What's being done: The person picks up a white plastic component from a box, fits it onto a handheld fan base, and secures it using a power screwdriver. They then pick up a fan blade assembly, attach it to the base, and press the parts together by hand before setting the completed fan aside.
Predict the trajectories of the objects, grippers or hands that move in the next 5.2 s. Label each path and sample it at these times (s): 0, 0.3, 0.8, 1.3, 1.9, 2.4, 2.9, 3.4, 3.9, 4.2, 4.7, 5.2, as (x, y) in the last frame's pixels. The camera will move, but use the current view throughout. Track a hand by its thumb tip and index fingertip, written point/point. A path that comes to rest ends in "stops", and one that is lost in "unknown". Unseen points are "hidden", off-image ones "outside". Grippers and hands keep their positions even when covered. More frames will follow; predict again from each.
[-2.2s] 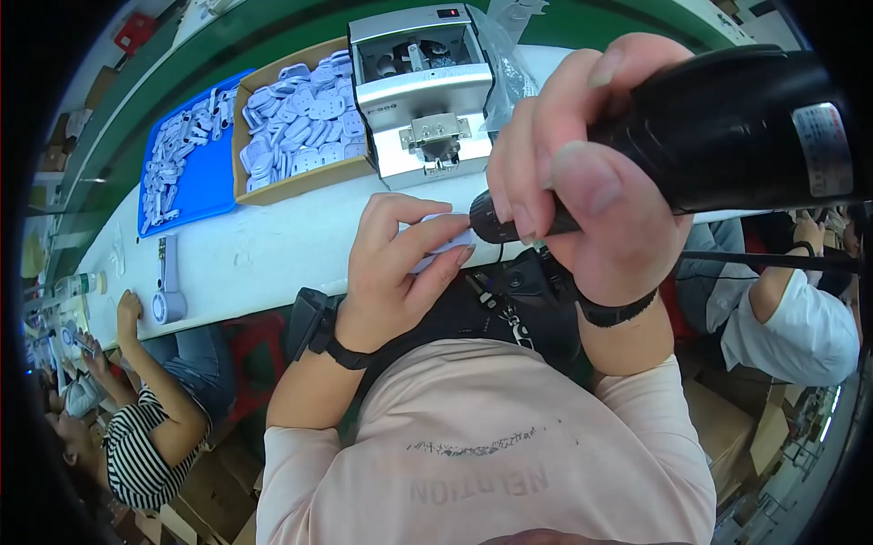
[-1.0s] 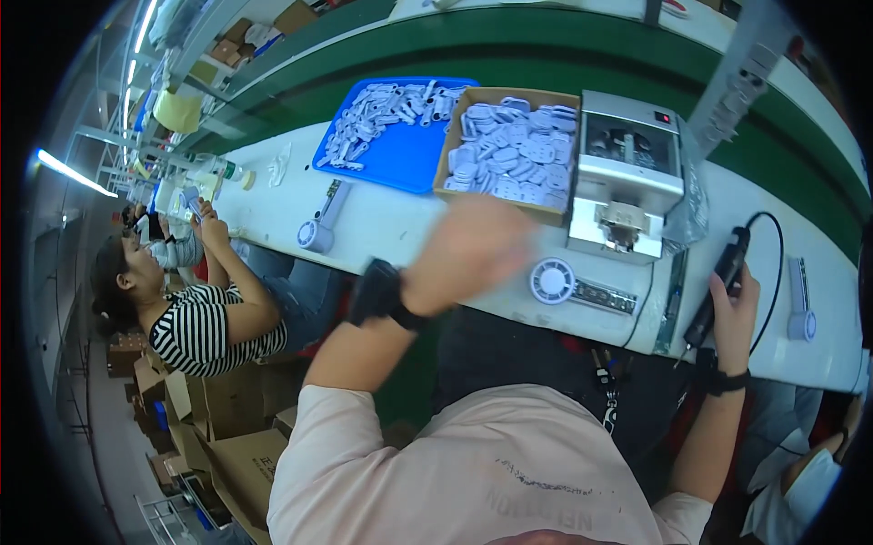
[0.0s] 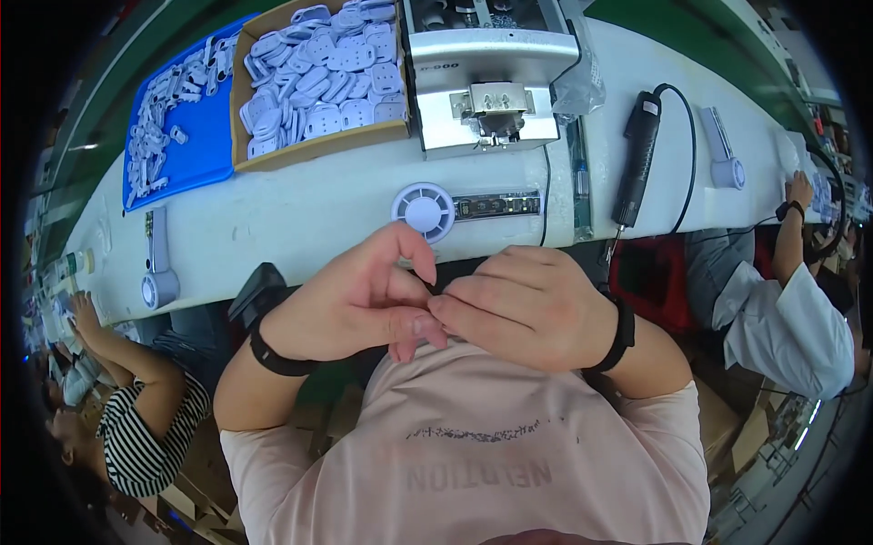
lavender handheld fan: (464, 208) (462, 209) (463, 207) (472, 205) (472, 214) (467, 239) (472, 237) (475, 234) (481, 213) (251, 248) (143, 241) (143, 268)
lavender handheld fan: (723, 151) (723, 151) (723, 151) (723, 151) (723, 151) (723, 151) (723, 151) (723, 151) (723, 151) (723, 151) (719, 130) (643, 200)
narrow lavender button panel: hidden (485, 208) (473, 207) (482, 205) (481, 214) (479, 249) (478, 248) (488, 230) (497, 213) hidden hidden hidden
left hand: (423, 319)/(440, 281) (409, 261)/(411, 228) (460, 226)/(466, 198) (464, 221)/(469, 197) (462, 231)/(470, 207) (469, 259)/(472, 217) (468, 257)/(469, 222) (468, 252)/(472, 221) (450, 254)/(472, 203) (255, 286)/(230, 249) (150, 246)/(129, 243) (279, 108)/(265, 79)
right hand: (470, 326)/(450, 304) (511, 233)/(510, 206) (498, 221)/(497, 200) (510, 219)/(500, 195) (501, 225)/(500, 198) (503, 253)/(493, 220) (502, 248)/(489, 214) (501, 248)/(489, 213) (515, 228)/(507, 189) (512, 214)/(508, 172) (717, 119)/(732, 114) (633, 218)/(649, 167)

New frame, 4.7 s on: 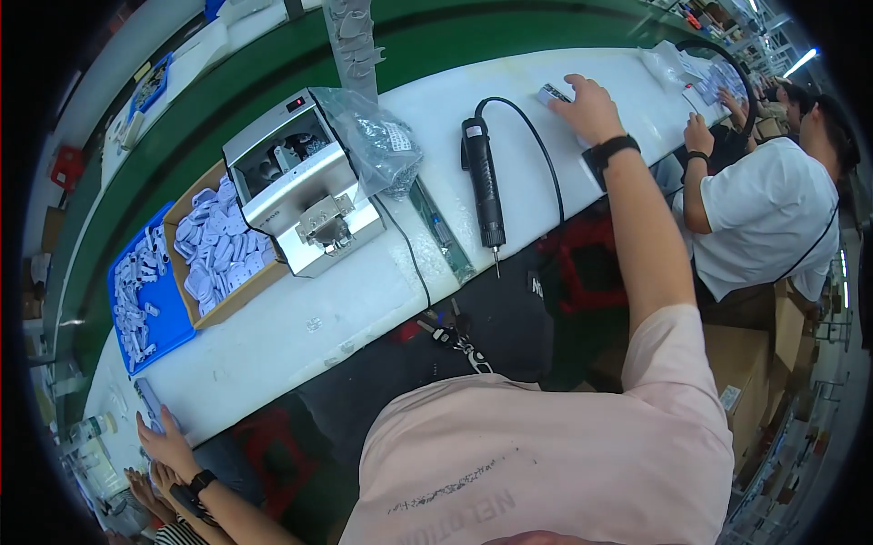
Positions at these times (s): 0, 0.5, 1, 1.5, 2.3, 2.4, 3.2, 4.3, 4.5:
black electric screwdriver: (482, 181) (482, 181) (482, 181) (482, 181) (532, 174) (520, 175) (313, 158) (198, 371) (202, 345)
lavender handheld fan: (563, 102) (465, 229) (358, 299) (368, 288) (340, 311) (340, 311) (332, 331) stops
white rounded base cap: hidden hidden hidden (355, 285) (333, 306) (333, 307) (346, 325) (343, 316) (342, 313)
left hand: (158, 409)/(140, 410) (206, 284)/(188, 265) (233, 234)/(227, 211) (355, 314)/(358, 288) (348, 331)/(334, 310) (349, 331)/(334, 310) (364, 338)/(343, 327) (360, 324)/(330, 299) (362, 323)/(331, 298)
right hand: (555, 94)/(569, 78) (465, 248)/(456, 197) (373, 314)/(359, 280) (373, 314)/(355, 271) (466, 194)/(483, 150) (462, 200)/(478, 152) (267, 200)/(275, 159) (216, 363)/(118, 312) (215, 346)/(134, 279)

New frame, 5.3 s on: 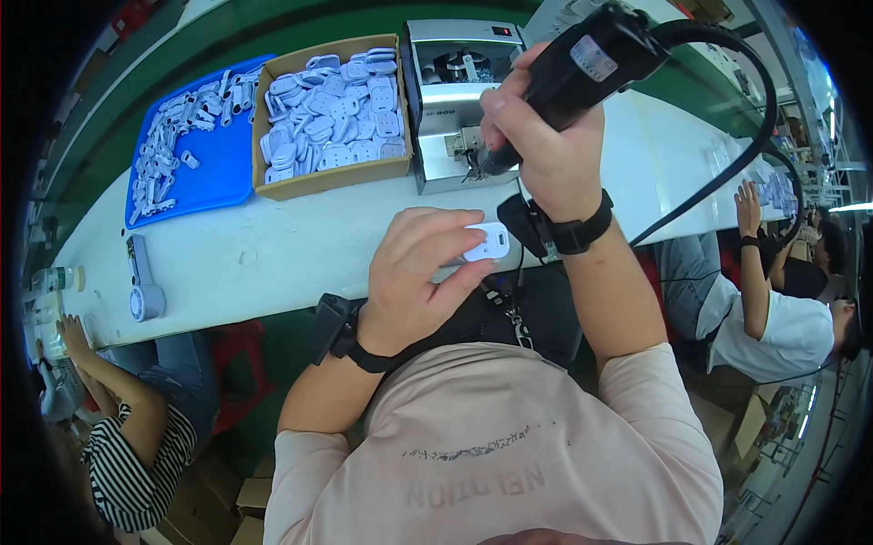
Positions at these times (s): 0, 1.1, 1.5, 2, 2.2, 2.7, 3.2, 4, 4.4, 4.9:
black electric screwdriver: (570, 84) (624, 164) (671, 115) (617, 123) (679, 194) (654, 214) (644, 220) (633, 187) (599, 181) (601, 183)
lavender handheld fan: (471, 247) (473, 238) (470, 241) (464, 242) (468, 243) (468, 244) (463, 244) (373, 256) (445, 239) (445, 239)
left hand: (489, 267)/(481, 232) (500, 256)/(502, 233) (490, 259)/(482, 229) (490, 261)/(474, 222) (494, 260)/(483, 220) (498, 259)/(488, 218) (497, 247)/(489, 211) (328, 280)/(327, 245) (380, 254)/(376, 222) (184, 169)/(173, 169)
right hand: (487, 108)/(513, 63) (632, 227)/(640, 85) (601, 107)/(628, 43) (548, 129)/(563, 75) (658, 143)/(666, 56) (646, 200)/(651, 35) (570, 195)/(602, 58) (630, 166)/(627, 161) (602, 171)/(614, 159) (624, 186)/(624, 173)

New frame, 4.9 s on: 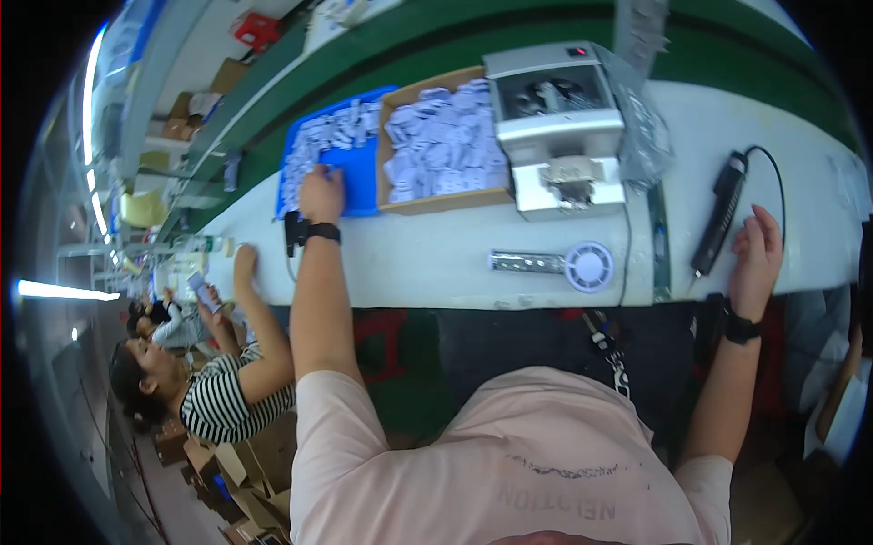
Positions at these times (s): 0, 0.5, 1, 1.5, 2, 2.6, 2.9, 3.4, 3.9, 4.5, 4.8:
narrow lavender button panel: hidden (482, 279) (527, 272) (541, 258) (543, 262) (542, 259) (540, 259) (539, 260) (547, 268) stops
left hand: (332, 171)/(323, 169) (467, 277)/(474, 251) (519, 283)/(515, 261) (530, 272)/(533, 247) (531, 271)/(535, 251) (525, 263)/(515, 253) (525, 270)/(514, 258) (528, 270)/(514, 257) (534, 279)/(522, 264) stops
right hand: (751, 217)/(753, 202) (578, 300)/(572, 265) (554, 286)/(546, 264) (560, 275)/(557, 256) (560, 275)/(558, 256) (559, 275)/(560, 258) (561, 276)/(563, 261) (556, 274)/(559, 260) (561, 280)/(559, 260) (569, 274)/(564, 256) (569, 278)/(564, 260)

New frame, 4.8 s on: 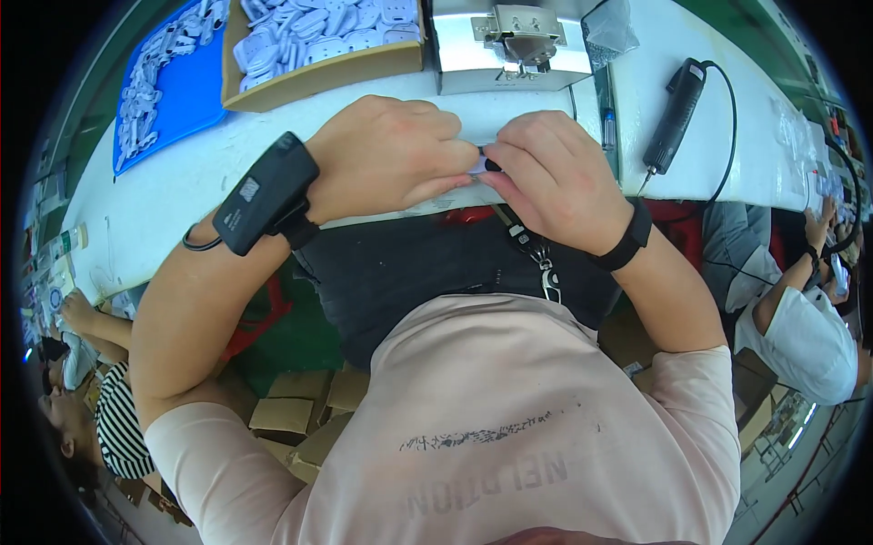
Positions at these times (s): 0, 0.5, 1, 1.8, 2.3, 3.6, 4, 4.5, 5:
lavender handheld fan: (484, 161) (487, 153) (480, 155) (482, 157) (479, 154) (455, 158) (461, 155) (475, 192) (486, 155)
narrow lavender button panel: (479, 165) (474, 129) (466, 158) (473, 148) (473, 149) (463, 155) (470, 152) (468, 202) (504, 161)
left hand: (463, 183)/(443, 164) (464, 151)/(441, 137) (457, 171)/(447, 148) (454, 163)/(453, 145) (453, 161)/(457, 145) (455, 177)/(446, 143) (456, 173)/(448, 141) (470, 244)/(450, 223) (480, 218)/(490, 177)
right hand: (501, 176)/(500, 152) (499, 153)/(500, 130) (497, 167)/(489, 145) (500, 162)/(495, 141) (499, 161)/(495, 143) (475, 163)/(487, 143) (475, 161)/(484, 142) (489, 243)/(506, 194) (527, 189)/(514, 143)

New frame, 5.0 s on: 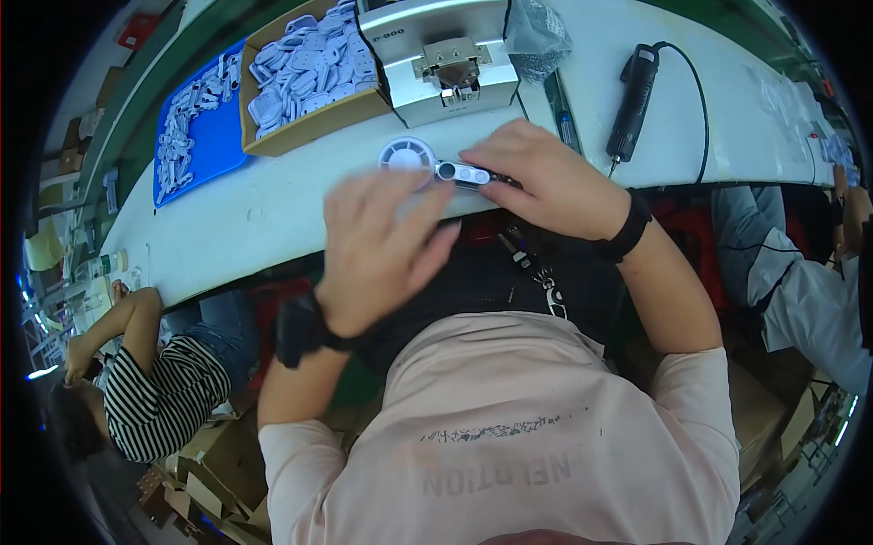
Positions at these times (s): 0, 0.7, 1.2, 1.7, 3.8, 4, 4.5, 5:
lavender handheld fan: (447, 170) (459, 184) (465, 179) (458, 204) (457, 200) (458, 190) (455, 179) (320, 213)
narrow lavender button panel: (464, 173) (464, 185) (470, 181) (459, 215) hidden hidden hidden hidden
left hand: (447, 225)/(443, 185) (446, 191)/(455, 166) (447, 192)/(456, 167) (441, 223)/(452, 182) (447, 221)/(458, 180) (452, 213)/(458, 170) (456, 203)/(466, 159) (309, 245)/(277, 208)
right hand: (490, 195)/(470, 156) (490, 202)/(487, 187) (488, 193)/(488, 172) (486, 224)/(469, 179) (477, 216)/(466, 171) (480, 209)/(469, 165) (486, 189)/(473, 154) (507, 169)/(491, 135)

